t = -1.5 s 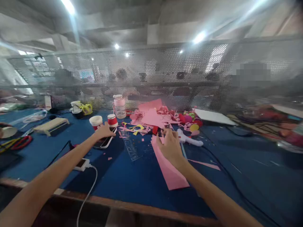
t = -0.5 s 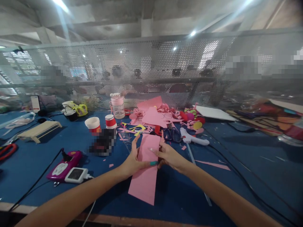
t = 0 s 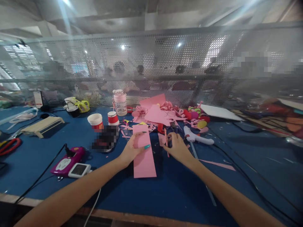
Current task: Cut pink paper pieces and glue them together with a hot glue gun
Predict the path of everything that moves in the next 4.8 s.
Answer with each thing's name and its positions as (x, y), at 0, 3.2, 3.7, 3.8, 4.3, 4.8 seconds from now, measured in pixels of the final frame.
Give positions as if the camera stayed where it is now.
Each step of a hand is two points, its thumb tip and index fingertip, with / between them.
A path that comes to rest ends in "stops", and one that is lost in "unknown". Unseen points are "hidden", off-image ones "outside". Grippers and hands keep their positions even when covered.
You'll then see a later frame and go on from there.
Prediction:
pink rectangular paper sheet: (143, 151) (143, 165) stops
clear plastic stencil ruler: hidden (135, 144) (141, 141) (141, 141) (141, 137) (127, 132)
red utility knife: (160, 128) (170, 132) (160, 139) (161, 136) (163, 130) (162, 133)
left hand: (149, 146)/(143, 133) (136, 140)/(127, 130) (135, 140)/(126, 131) (136, 140)/(128, 130) (147, 147)/(137, 129) (132, 130)/(129, 122)
right hand: (165, 143)/(168, 138) (168, 136)/(167, 128) (159, 143)/(157, 134) (160, 140)/(158, 135) (164, 136)/(161, 135) (162, 142)/(163, 137)

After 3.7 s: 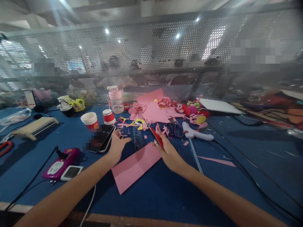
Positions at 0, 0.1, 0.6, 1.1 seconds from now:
clear plastic stencil ruler: (138, 139) (138, 139) (138, 135) (123, 131)
red utility knife: (157, 137) (158, 133) (161, 127) (161, 131)
left hand: (131, 138)/(122, 129) (132, 139)/(124, 128) (144, 146)/(134, 127) (127, 129)/(125, 120)
right hand: (155, 141)/(153, 132) (157, 138)/(155, 132) (161, 133)/(158, 132) (159, 139)/(160, 134)

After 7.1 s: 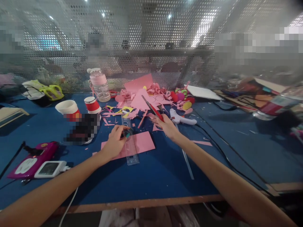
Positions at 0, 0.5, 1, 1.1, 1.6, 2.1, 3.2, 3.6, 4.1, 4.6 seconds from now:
clear plastic stencil ruler: (130, 143) (142, 144) (148, 151) (149, 157) (150, 162) (147, 151) stops
red utility knife: (154, 110) (155, 114) (154, 112) (153, 112) (154, 102) (155, 103) (161, 111) (160, 111) stops
left hand: (125, 136)/(130, 129) (139, 144)/(139, 132) (144, 165)/(151, 144) (144, 168)/(153, 148) (143, 167)/(154, 154) (142, 162)/(152, 149) (137, 177)/(152, 157) (138, 177)/(151, 156) (137, 179)/(152, 153) (137, 178)/(152, 153)
right hand: (154, 117)/(156, 118) (155, 116)/(155, 120) (158, 116)/(156, 119) (155, 117)/(154, 119) (156, 111)/(154, 114) (158, 111)/(155, 116) (165, 112)/(160, 114) (164, 114)/(159, 114) stops

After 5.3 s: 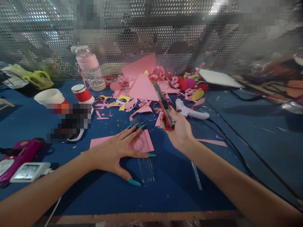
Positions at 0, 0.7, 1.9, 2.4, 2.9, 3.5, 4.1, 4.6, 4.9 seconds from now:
pink rectangular paper sheet: (121, 143) (121, 144) (121, 143) (116, 134) (116, 132) (115, 136) (120, 149) (121, 146) (117, 145)
clear plastic stencil ruler: (143, 152) (144, 152) (141, 154) (133, 147) (133, 147) (142, 127) (148, 163) (145, 161) (132, 160)
red utility knife: (164, 107) (165, 107) (166, 107) (168, 103) (161, 106) (163, 101) (162, 101) (156, 113) (152, 116)
left hand: (130, 185)/(150, 156) (130, 184)/(151, 155) (136, 158)/(150, 145) (115, 148)/(134, 127) (118, 148)/(131, 125) (112, 134)/(130, 122) (143, 172)/(148, 143) (146, 177)/(151, 147) (141, 165)/(142, 140)
right hand: (168, 106)/(162, 109) (169, 107)/(163, 110) (169, 106)/(164, 109) (170, 100)/(169, 108) (165, 104)/(162, 110) (168, 102)/(164, 109) (165, 103)/(163, 109) (159, 113)/(156, 114) (155, 116)/(151, 116)

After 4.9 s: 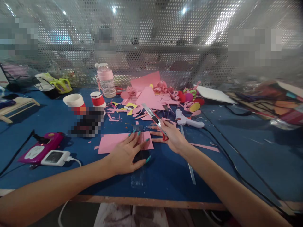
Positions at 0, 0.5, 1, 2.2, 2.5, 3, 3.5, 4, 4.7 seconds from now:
clear plastic stencil ruler: (138, 155) (140, 157) (143, 158) (146, 156) stops
red utility knife: (156, 121) (160, 116) (164, 117) stops
left hand: (145, 160)/(147, 140) (140, 157)/(146, 133) (140, 165)/(152, 145) (148, 162)/(144, 122) stops
right hand: (158, 121)/(155, 121) (163, 118)/(161, 118) (166, 116)/(163, 120) (166, 116)/(162, 121) (165, 116)/(162, 120) (168, 115)/(164, 118) stops

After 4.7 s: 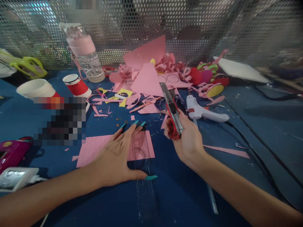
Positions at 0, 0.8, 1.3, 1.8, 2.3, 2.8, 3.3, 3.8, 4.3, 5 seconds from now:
red utility knife: (172, 111) (172, 111) (171, 111) (171, 111) (171, 111) (169, 110) (163, 125) (169, 161) (155, 157) (154, 154)
right hand: (177, 107)/(171, 115) (177, 109)/(170, 113) (177, 109)/(169, 113) (176, 109)/(171, 114) (177, 109)/(171, 115) (174, 110)/(169, 117) (174, 134)/(168, 121) (177, 171)/(169, 150) (165, 179)/(160, 153) (167, 193)/(160, 154)

